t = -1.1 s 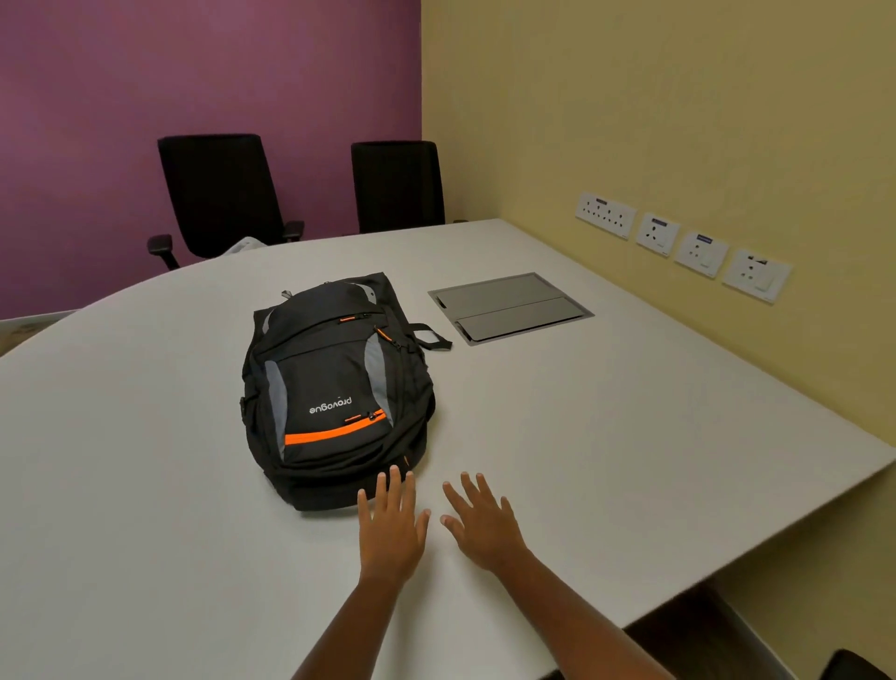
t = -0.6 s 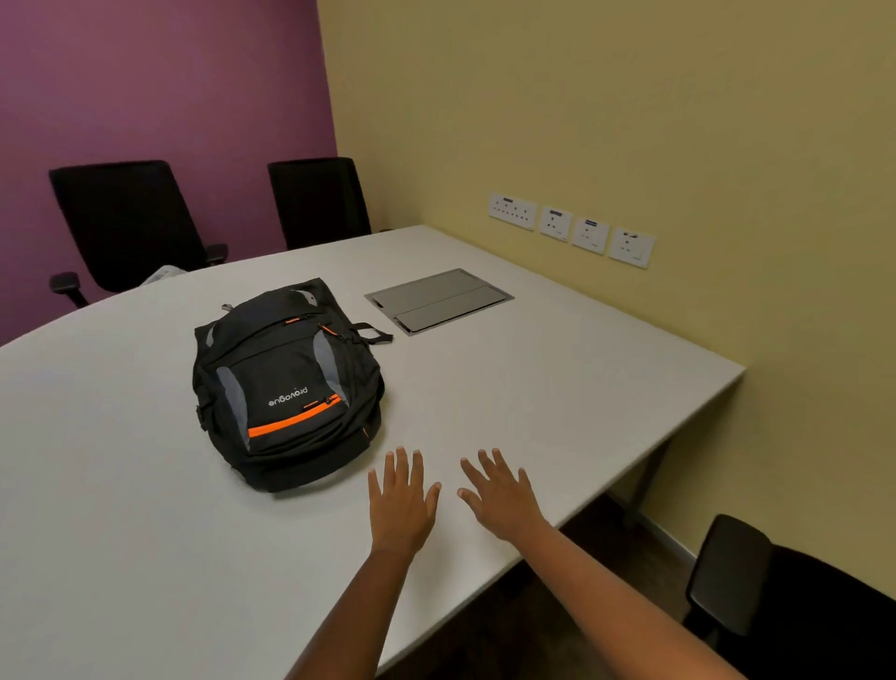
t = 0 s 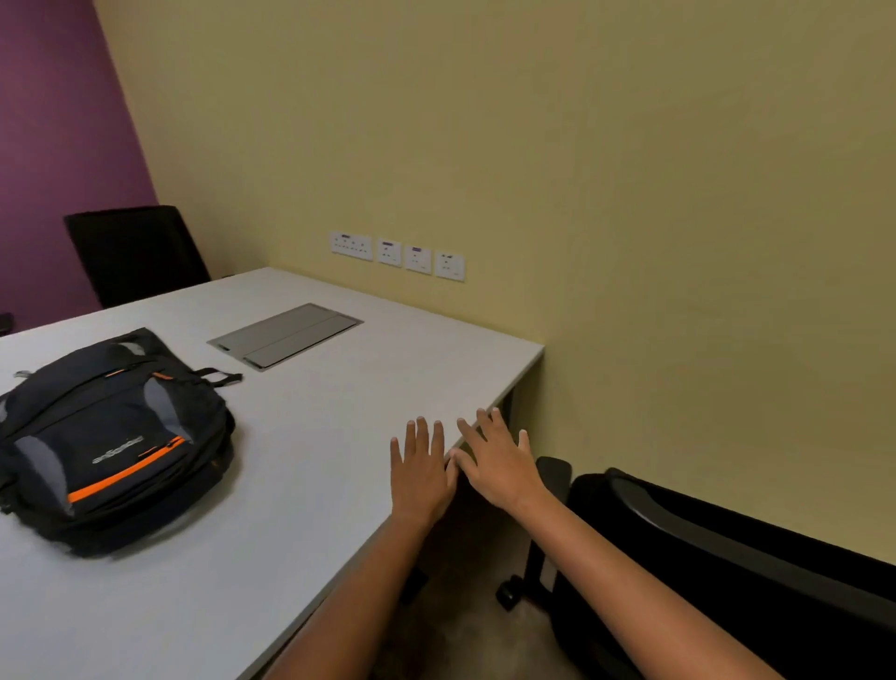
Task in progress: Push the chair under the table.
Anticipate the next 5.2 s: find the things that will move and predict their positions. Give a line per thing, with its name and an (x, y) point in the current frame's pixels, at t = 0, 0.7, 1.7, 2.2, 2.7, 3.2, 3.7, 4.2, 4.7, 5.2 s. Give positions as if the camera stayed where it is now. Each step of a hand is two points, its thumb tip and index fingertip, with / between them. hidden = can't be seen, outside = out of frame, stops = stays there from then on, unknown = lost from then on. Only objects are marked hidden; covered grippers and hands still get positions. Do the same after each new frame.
black office chair: (686, 589) (686, 589) (700, 668) outside outside (659, 629) (648, 586) (627, 540) (632, 539) (651, 576)
left hand: (455, 451)/(436, 413) (706, 468)/(672, 430) (751, 572)/(679, 596) outside (718, 635)/outside (729, 554)/(693, 609) (715, 502)/(690, 552) (704, 452)/(672, 490) (702, 456)/(669, 480) (709, 492)/(690, 526)
right hand: (454, 446)/(458, 412) (738, 489)/(739, 464) outside outside outside outside/(889, 577) (886, 487)/(860, 515) (795, 423)/(783, 442) (817, 436)/(774, 444) (880, 470)/(827, 479)

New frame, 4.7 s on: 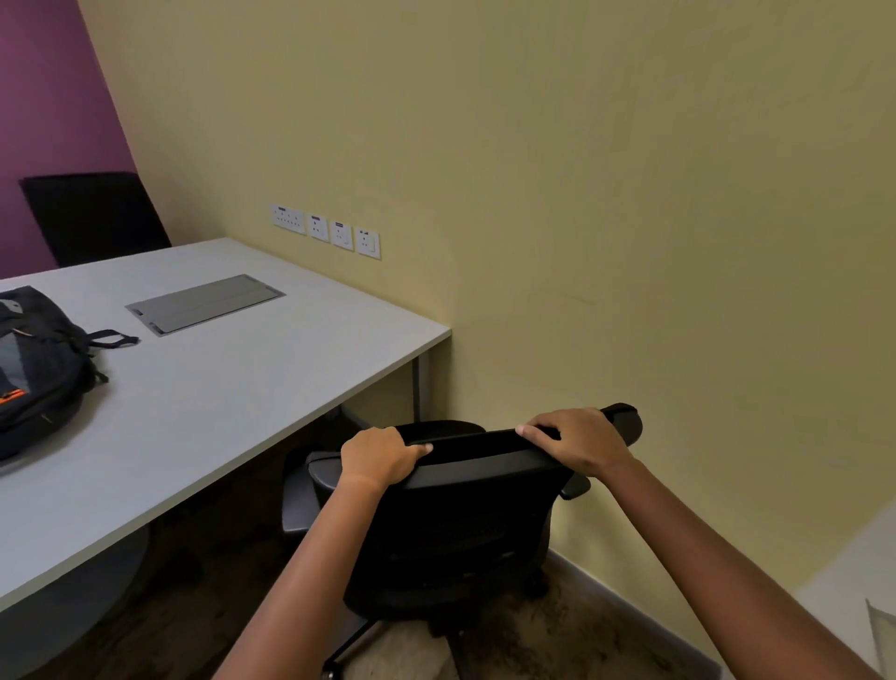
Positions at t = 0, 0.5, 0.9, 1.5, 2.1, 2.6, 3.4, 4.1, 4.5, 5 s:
black office chair: (452, 522) (454, 570) (433, 579) (376, 555) (342, 511) (331, 478) (344, 429) (322, 415) (322, 411) (344, 396)
left hand: (431, 439)/(395, 460) (402, 473)/(367, 504) (388, 480)/(340, 523) (362, 490)/(345, 442) (352, 445)/(306, 441) (358, 405)/(310, 414) (312, 359)/(274, 393) (279, 351)/(254, 383) (284, 348)/(258, 378) (285, 344)/(265, 375)
right hand: (519, 424)/(519, 433) (524, 459)/(520, 469) (505, 455)/(504, 477) (442, 421)/(444, 437) (388, 390)/(389, 396) (379, 362)/(387, 373) (354, 340)/(359, 350) (341, 328)/(343, 338) (343, 325)/(343, 334) (346, 316)/(347, 331)

